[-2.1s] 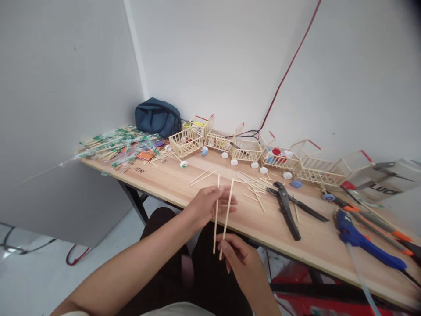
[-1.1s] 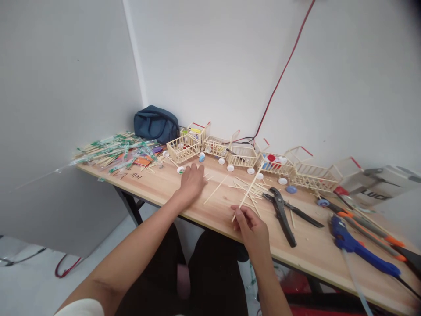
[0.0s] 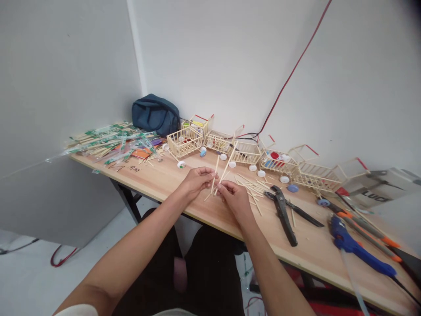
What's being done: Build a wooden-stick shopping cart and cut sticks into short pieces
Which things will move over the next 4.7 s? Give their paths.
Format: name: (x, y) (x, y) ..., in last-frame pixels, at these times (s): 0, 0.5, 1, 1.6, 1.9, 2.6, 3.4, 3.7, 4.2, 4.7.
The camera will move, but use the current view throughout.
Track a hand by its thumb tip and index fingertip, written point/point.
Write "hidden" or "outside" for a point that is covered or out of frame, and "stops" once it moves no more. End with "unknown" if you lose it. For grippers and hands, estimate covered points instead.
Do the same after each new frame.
long wooden stick: (226, 168) (221, 170) (223, 170) (224, 169) (222, 175) (220, 177) (223, 174) (221, 179) (221, 172) (220, 173)
medium wooden stick: (216, 173) (218, 177) (220, 176) (222, 174) (219, 181) (216, 183) (220, 179) (219, 181) (219, 176) (219, 178)
left hand: (219, 174)/(215, 176) (223, 179)/(217, 178) (224, 183)/(222, 181) (224, 184)/(223, 182) (224, 181)/(225, 181) (224, 181)/(223, 185) (222, 183)/(225, 185) (222, 184)/(225, 186) (222, 179)/(222, 184) (222, 180)/(222, 184)
right hand: (218, 185)/(215, 188) (216, 189)/(215, 194) (217, 190)/(216, 194) (217, 192)/(218, 198) (214, 194)/(215, 200) (213, 196)/(213, 201) (215, 193)/(217, 200) (216, 193)/(217, 199) (244, 192)/(247, 183) (274, 213)/(282, 218)

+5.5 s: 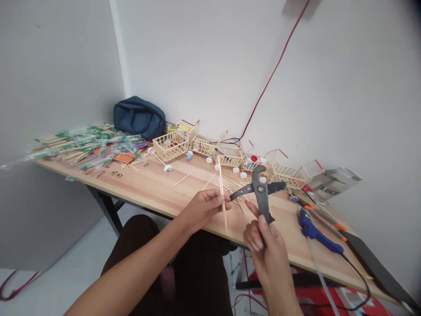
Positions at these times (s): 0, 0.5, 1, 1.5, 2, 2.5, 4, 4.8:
black cutting pliers: (262, 197) (264, 214) (251, 219) (239, 224) (236, 221) (236, 223) (239, 199) (249, 198)
long wooden stick: (222, 193) (230, 214) (221, 192) (213, 204) (216, 202) (220, 204) (227, 186) (195, 166)
medium wooden stick: (223, 199) (228, 222) (216, 195) hidden hidden hidden hidden hidden
left hand: (226, 197)/(228, 200) (234, 216)/(236, 222) (212, 202)/(209, 210) (208, 205)/(205, 213) (202, 207)/(204, 216) (201, 213)/(206, 218) (221, 186)/(222, 188) (190, 172)/(193, 173)
right hand: (258, 216)/(248, 205) (255, 224)/(241, 205) unknown

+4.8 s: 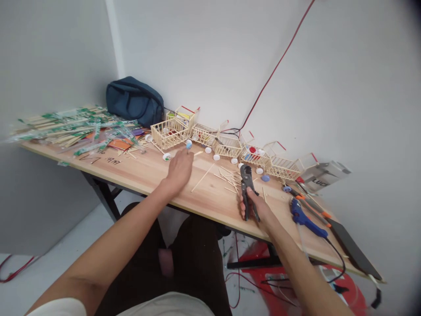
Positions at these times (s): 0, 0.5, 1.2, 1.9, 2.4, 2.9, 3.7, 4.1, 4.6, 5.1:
black cutting pliers: (248, 187) (251, 188) (248, 189) (250, 188) (251, 189) (254, 188) (239, 185) (234, 187) (232, 191) (231, 193)
long wooden stick: (203, 177) (203, 177) (207, 173) (190, 161) (200, 154) (205, 158) (208, 166) (211, 170) (215, 172) (216, 174)
long wooden stick: (195, 154) (191, 162) (188, 165) stops
medium wooden stick: hidden hidden (183, 165) (185, 164) (201, 163) (202, 166) (211, 173) (214, 176) (217, 179) (217, 181)
left hand: (189, 161)/(192, 162) (182, 162)/(184, 165) (192, 174)/(195, 174) (177, 161)/(179, 162) (205, 168)/(201, 169) (205, 178)/(202, 179) (220, 179)/(211, 178) (224, 185)/(215, 184) (227, 185)/(220, 187) (227, 181)/(221, 187)
right hand: (245, 187)/(240, 200) (251, 191)/(243, 202) (251, 193)/(241, 206) (253, 193)/(243, 204) (254, 194)/(243, 204) (254, 194)/(245, 203) (230, 193)/(224, 199) (219, 196)/(218, 204) (218, 199)/(219, 209) (216, 201)/(216, 213)

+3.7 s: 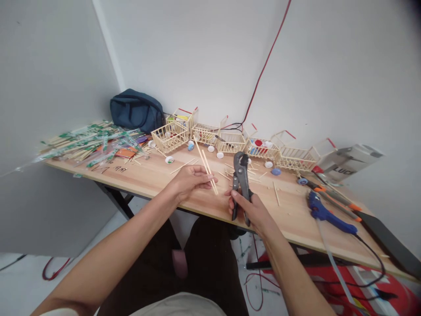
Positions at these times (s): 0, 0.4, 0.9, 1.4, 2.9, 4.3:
black cutting pliers: (241, 182) (235, 185) (234, 189) (232, 191) (239, 205) (230, 192)
long wooden stick: (205, 165) (208, 169) (212, 171) (214, 173) (205, 212) (203, 196)
medium wooden stick: (209, 172) (212, 176) (216, 178) (215, 180) (202, 216) (200, 200)
left hand: (217, 178)/(211, 177) (222, 183)/(215, 184) (225, 183)/(220, 186) (224, 179)/(221, 186) (219, 210)/(214, 221) (213, 197)/(209, 202)
right hand: (231, 191)/(227, 197) (220, 195)/(221, 203) (220, 198)/(222, 208) (217, 201)/(219, 212) (252, 215)/(237, 227) (233, 199)/(241, 218)

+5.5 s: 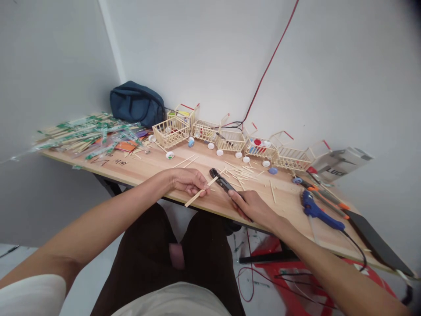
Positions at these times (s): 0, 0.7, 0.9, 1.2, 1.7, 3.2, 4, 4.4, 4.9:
black cutting pliers: (225, 185) (227, 187) (227, 187) (227, 187) (226, 187) (226, 184) (243, 176) (272, 159) (277, 159)
long wooden stick: (202, 191) (201, 191) (201, 190) (201, 194) (200, 193) (202, 191) (181, 170) (183, 167) (185, 164)
medium wooden stick: (200, 194) (200, 192) (200, 192) (200, 195) (199, 195) (200, 193) (182, 171) (183, 167) (184, 164)
left hand: (210, 191)/(208, 195) (210, 191)/(207, 195) (210, 191)/(207, 195) (210, 193)/(207, 196) (210, 193)/(206, 197) (210, 192)/(207, 195) (190, 168)/(183, 174) (183, 158)/(184, 158) (184, 161)/(184, 162)
right hand: (228, 191)/(239, 211) (225, 198)/(239, 211) (223, 196)/(239, 211) (224, 197)/(241, 209) (223, 196)/(241, 209) (224, 194)/(243, 204) (240, 181)/(245, 198) (263, 163)/(253, 173) (267, 162)/(255, 170)

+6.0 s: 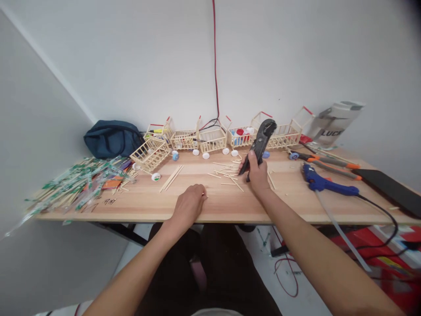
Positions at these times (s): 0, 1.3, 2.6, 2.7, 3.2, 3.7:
black cutting pliers: (259, 146) (270, 144) (265, 146) (265, 146) (246, 152) (243, 153)
tiny wooden stick piece: (206, 197) (193, 191) hidden hidden hidden hidden
left hand: (203, 197)/(205, 199) (190, 192)/(194, 192) (208, 169)/(207, 172) (207, 168)/(207, 170) (226, 169)/(223, 169) (227, 173)/(227, 174)
right hand: (251, 151)/(244, 163) (262, 147)/(252, 157) (257, 148)/(249, 160) (256, 149)/(249, 161) (234, 161)/(232, 171) (230, 165)/(232, 172)

